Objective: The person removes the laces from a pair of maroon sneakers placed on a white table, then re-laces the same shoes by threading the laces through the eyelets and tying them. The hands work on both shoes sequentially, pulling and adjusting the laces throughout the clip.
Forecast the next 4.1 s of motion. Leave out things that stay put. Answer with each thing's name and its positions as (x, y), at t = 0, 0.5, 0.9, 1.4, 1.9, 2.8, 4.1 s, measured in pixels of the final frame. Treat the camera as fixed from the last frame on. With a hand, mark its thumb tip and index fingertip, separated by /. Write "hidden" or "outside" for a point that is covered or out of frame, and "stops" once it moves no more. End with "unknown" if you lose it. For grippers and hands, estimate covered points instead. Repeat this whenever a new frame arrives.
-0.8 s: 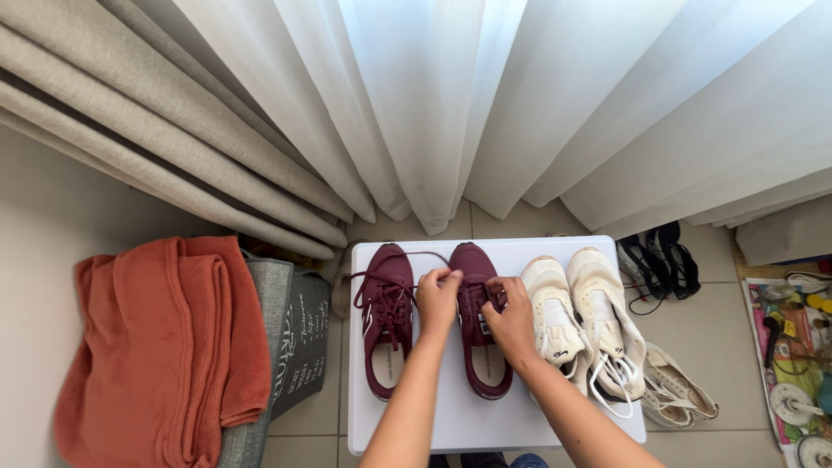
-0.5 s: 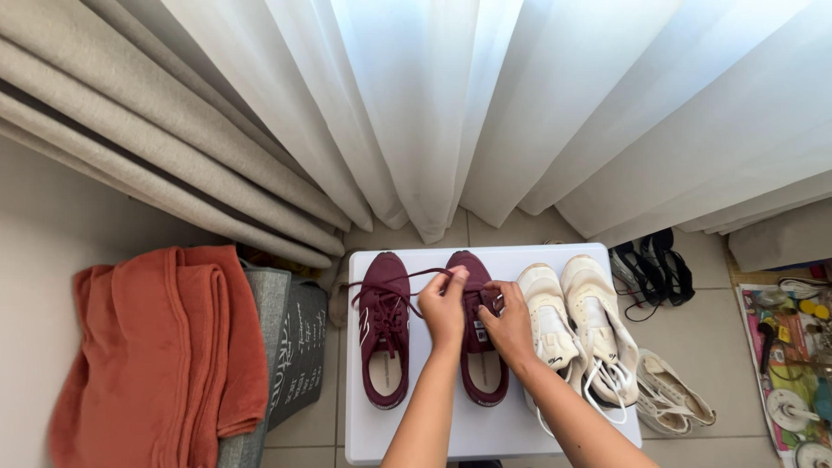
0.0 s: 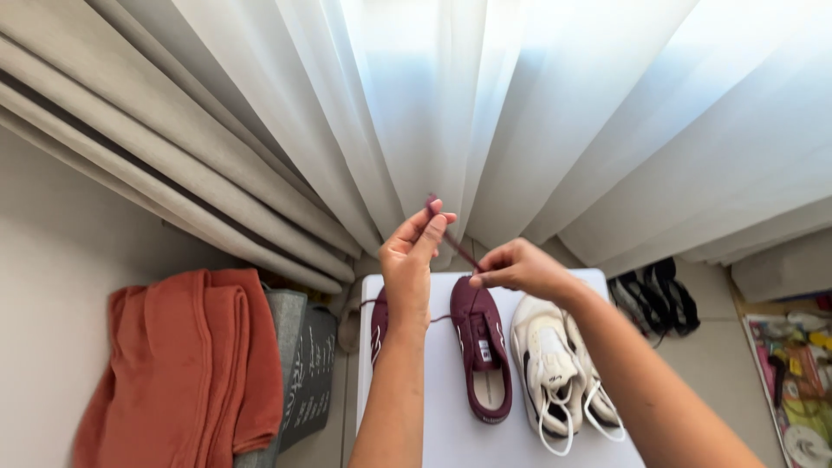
maroon shoelace: (460, 250) (520, 211) (516, 166) (374, 258) (467, 306) (476, 313) (475, 311)
left hand: (438, 217)/(439, 201) (513, 173)/(524, 221) (535, 99)/(541, 139) (342, 193)/(345, 179) (460, 301)/(454, 301) (483, 314)/(480, 315) (484, 314)/(479, 315)
right hand: (476, 283)/(484, 287) (558, 113)/(539, 130) (657, 42)/(614, 62) (483, 330)/(494, 314) (490, 325)/(496, 312) (502, 324)/(498, 315) (504, 324)/(496, 315)

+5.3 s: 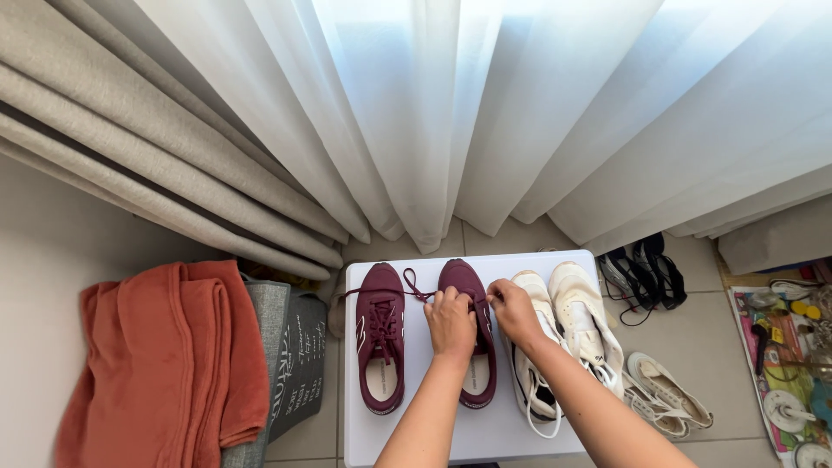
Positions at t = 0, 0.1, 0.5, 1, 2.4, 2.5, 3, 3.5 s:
maroon shoelace: (481, 302) (489, 298) (527, 299) (476, 299) (492, 302) (495, 299) (481, 297) (480, 305)
left hand: (474, 314)/(470, 301) (474, 313)/(470, 301) (472, 311)/(472, 304) (463, 312)/(433, 291) (459, 304)/(462, 298) (457, 303)/(461, 299) (472, 304)/(472, 296) (470, 305)/(469, 304)
right hand: (490, 297)/(491, 295) (511, 294)/(513, 293) (617, 286)/(624, 277) (478, 300)/(484, 292) (500, 302)/(506, 301) (510, 298)/(514, 298) (485, 303)/(481, 294) (477, 306)/(481, 299)

